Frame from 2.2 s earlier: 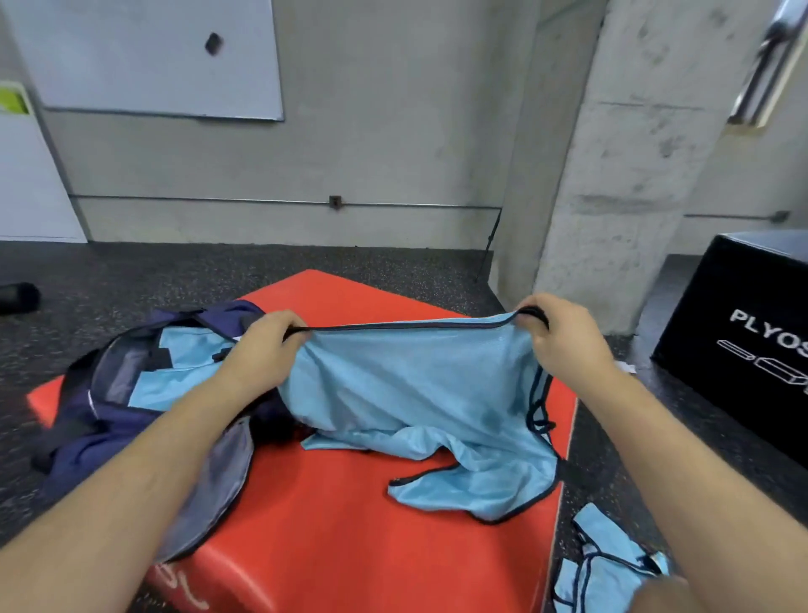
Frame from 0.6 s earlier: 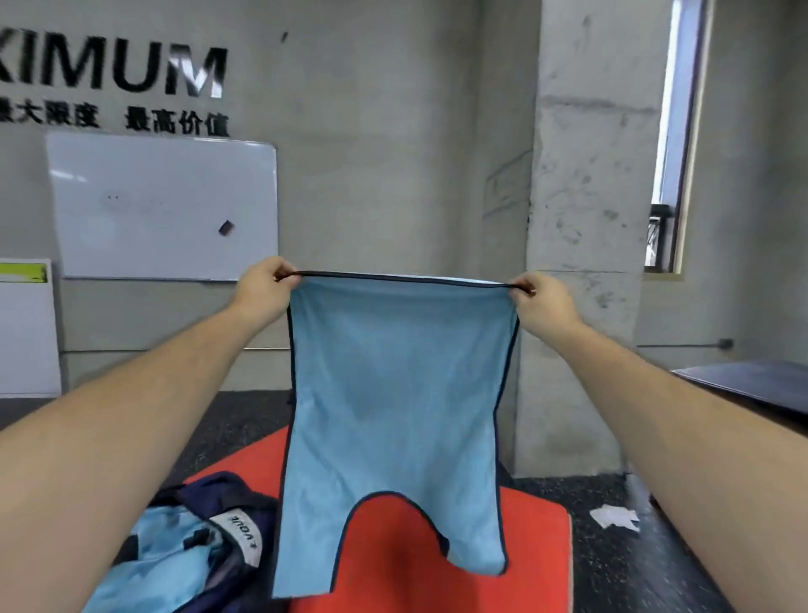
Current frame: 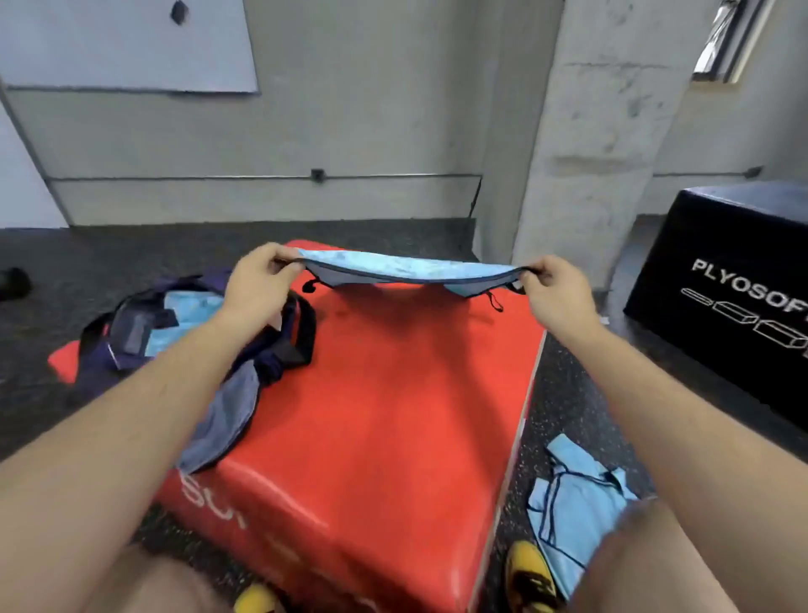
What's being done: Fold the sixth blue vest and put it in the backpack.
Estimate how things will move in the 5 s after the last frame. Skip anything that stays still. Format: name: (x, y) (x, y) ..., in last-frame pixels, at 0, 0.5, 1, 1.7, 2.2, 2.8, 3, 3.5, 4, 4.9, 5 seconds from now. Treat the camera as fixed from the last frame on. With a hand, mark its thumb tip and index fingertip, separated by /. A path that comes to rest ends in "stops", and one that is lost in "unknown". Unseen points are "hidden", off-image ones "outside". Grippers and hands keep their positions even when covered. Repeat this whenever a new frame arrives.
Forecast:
light blue vest with black trim: (407, 270) (415, 362) (414, 356) (416, 374) (416, 385) (401, 385) stops
left hand: (298, 267)/(303, 259) (328, 424)/(325, 433) (400, 414)/(384, 383) (377, 394)/(365, 373) (378, 356)/(367, 339) (428, 354)/(423, 336) (430, 355)/(423, 336) (452, 386)/(449, 364) (398, 396)/(393, 374) (422, 426)/(423, 396) (435, 440)/(430, 407)
right hand: (526, 277)/(518, 276) (508, 417)/(520, 438) (428, 420)/(439, 391) (389, 408)/(396, 390) (390, 358)/(394, 338) (440, 348)/(445, 336) (466, 344)/(472, 335) (464, 387)/(467, 368) (409, 403)/(410, 378) (425, 432)/(427, 402) (440, 436)/(445, 408)

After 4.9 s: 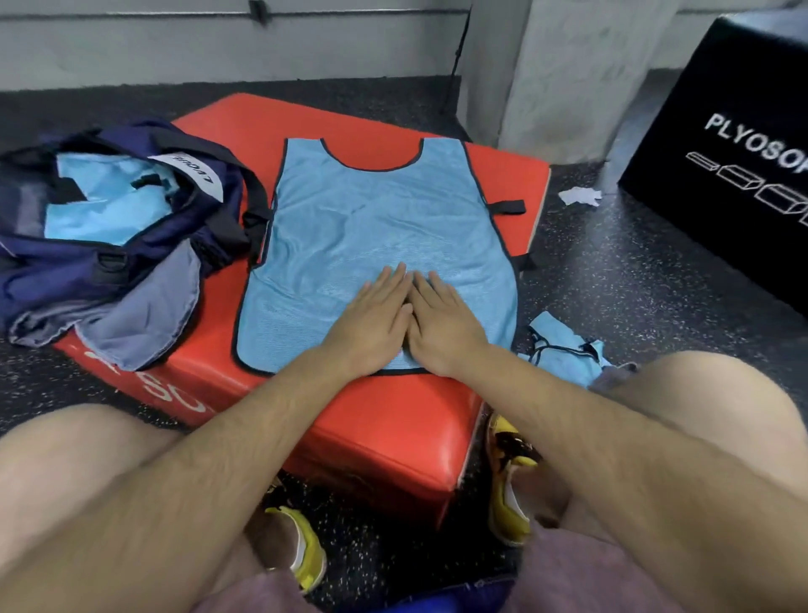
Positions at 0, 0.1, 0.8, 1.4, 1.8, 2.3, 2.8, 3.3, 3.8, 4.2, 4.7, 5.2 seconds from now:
light blue vest with black trim: (376, 253) (379, 254) (389, 261) (388, 258) (401, 248) (407, 271) (393, 253) (389, 256) (389, 252) (380, 126) (389, 55) (380, 138)
left hand: (406, 305)/(405, 271) (421, 320)/(414, 284) (487, 369)/(487, 329) (356, 362)/(387, 332) (269, 316)/(276, 320) (254, 225)/(220, 248) (264, 165)/(257, 170) (289, 180)/(285, 188) (292, 171)/(286, 175) (253, 31)/(255, 32) outside outside
right hand: (410, 310)/(410, 279) (426, 314)/(431, 284) (501, 349)/(492, 324) (520, 329)/(505, 324) (542, 290)/(536, 299) (577, 222)/(581, 229) (521, 169)/(530, 176) (471, 179)/(475, 185) (468, 175)/(468, 168) (510, 52)/(504, 50) outside outside

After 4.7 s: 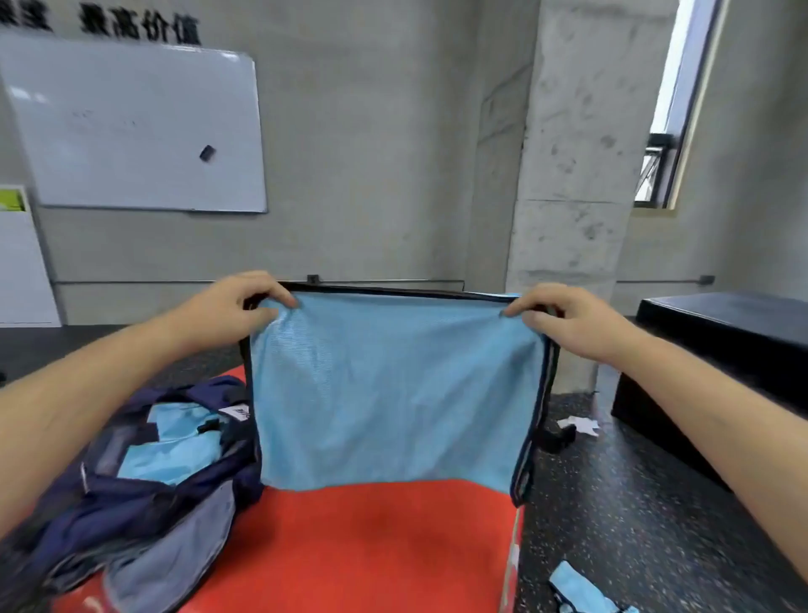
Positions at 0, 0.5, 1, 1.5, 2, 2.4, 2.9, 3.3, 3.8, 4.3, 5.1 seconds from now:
light blue vest with black trim: (398, 389) (391, 419) (391, 415) (395, 474) (399, 496) (399, 502) (404, 522) (410, 520) (410, 518) stops
left hand: (277, 313)/(296, 306) (278, 335)/(303, 339) (297, 426)/(306, 410) (329, 532)/(329, 521) (381, 543)/(369, 504) (397, 513)/(386, 482) (326, 470)/(317, 452) (293, 466)/(291, 480) (312, 465)/(319, 459) (293, 442)/(294, 427) (296, 488)/(296, 466)
right hand: (523, 320)/(505, 315) (511, 340)/(489, 347) (480, 429)/(475, 414) (467, 518)/(469, 512) (439, 535)/(445, 504) (406, 515)/(412, 489) (350, 481)/(351, 457) (322, 468)/(328, 451) (323, 468)/(330, 448) (306, 479)/(317, 454) (303, 499)/(312, 471)

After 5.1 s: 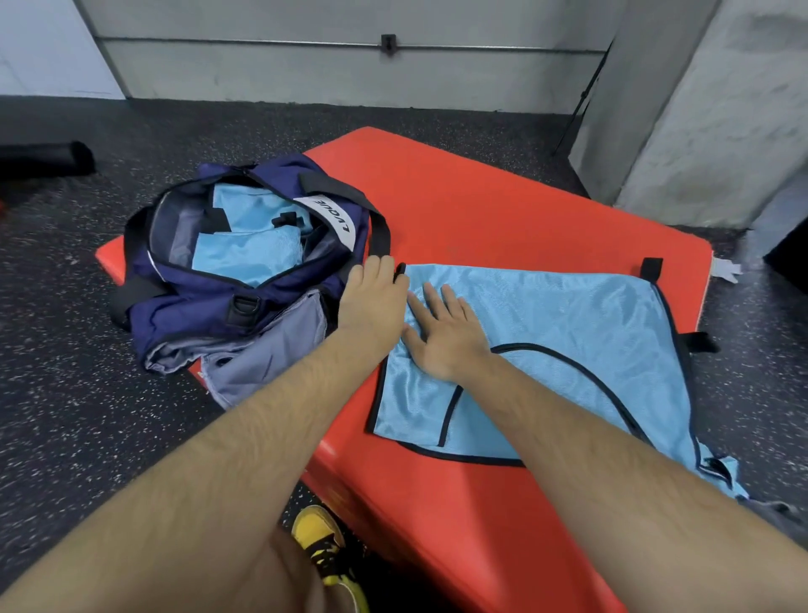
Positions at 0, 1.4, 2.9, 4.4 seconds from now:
light blue vest with black trim: (533, 360) (508, 369) (541, 316) (543, 339)
left hand: (397, 308)/(396, 283) (552, 294)/(539, 274) (558, 242)/(545, 227) (488, 366)/(495, 344)
right hand: (405, 322)/(414, 290) (571, 304)/(581, 283) (574, 286)/(585, 267) (533, 408)/(526, 362)

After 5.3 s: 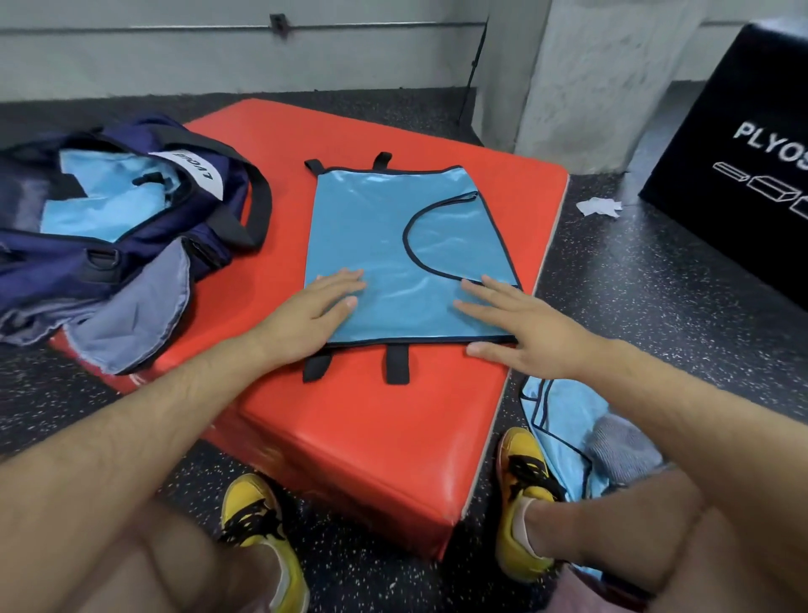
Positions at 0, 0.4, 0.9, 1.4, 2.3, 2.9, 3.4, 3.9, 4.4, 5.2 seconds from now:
light blue vest with black trim: (407, 255) (403, 256) (406, 251) (407, 251) (408, 254) (401, 288) (410, 264) (404, 255) (405, 260) (397, 258)
left hand: (354, 301)/(365, 288) (299, 354)/(327, 338) (318, 321)/(323, 302) (323, 331)/(326, 307) (317, 255)/(320, 241) (303, 299)/(310, 284) (315, 224)/(330, 218) (326, 223)/(331, 200) (330, 235)/(330, 212) (368, 251)/(354, 220)
right hand: (472, 345)/(456, 301) (479, 340)/(468, 326) (509, 326)/(507, 319) (511, 324)/(505, 313) (490, 271)/(483, 261) (497, 308)/(483, 305) (507, 236)/(489, 225) (480, 227)/(473, 200) (479, 230)/(467, 215) (382, 234)/(380, 215)

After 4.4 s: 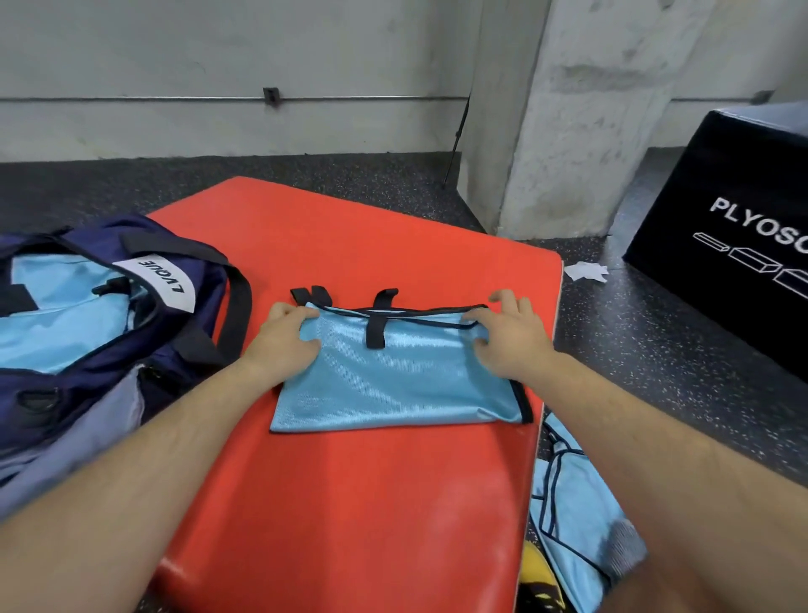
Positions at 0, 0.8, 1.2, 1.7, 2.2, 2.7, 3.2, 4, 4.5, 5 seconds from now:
light blue vest with black trim: (398, 369) (389, 370) (362, 422) (364, 424) (361, 415) (357, 412) (354, 429) (354, 426) (351, 409) (345, 399)
left hand: (315, 343)/(315, 314) (357, 367)/(342, 326) (337, 343)/(334, 328) (350, 341)/(341, 313) (369, 346)/(362, 314) (362, 424)/(343, 381) (365, 531)/(358, 443) (318, 521)/(337, 496) (298, 443)/(296, 416) (262, 396)/(247, 393)
right hand: (479, 337)/(464, 317) (373, 344)/(371, 318) (398, 365)/(403, 358) (379, 332)/(388, 306) (377, 352)/(378, 316) (375, 425)/(378, 379) (394, 519)/(380, 441) (395, 534)/(404, 481) (420, 434)/(411, 398) (440, 385)/(411, 405)

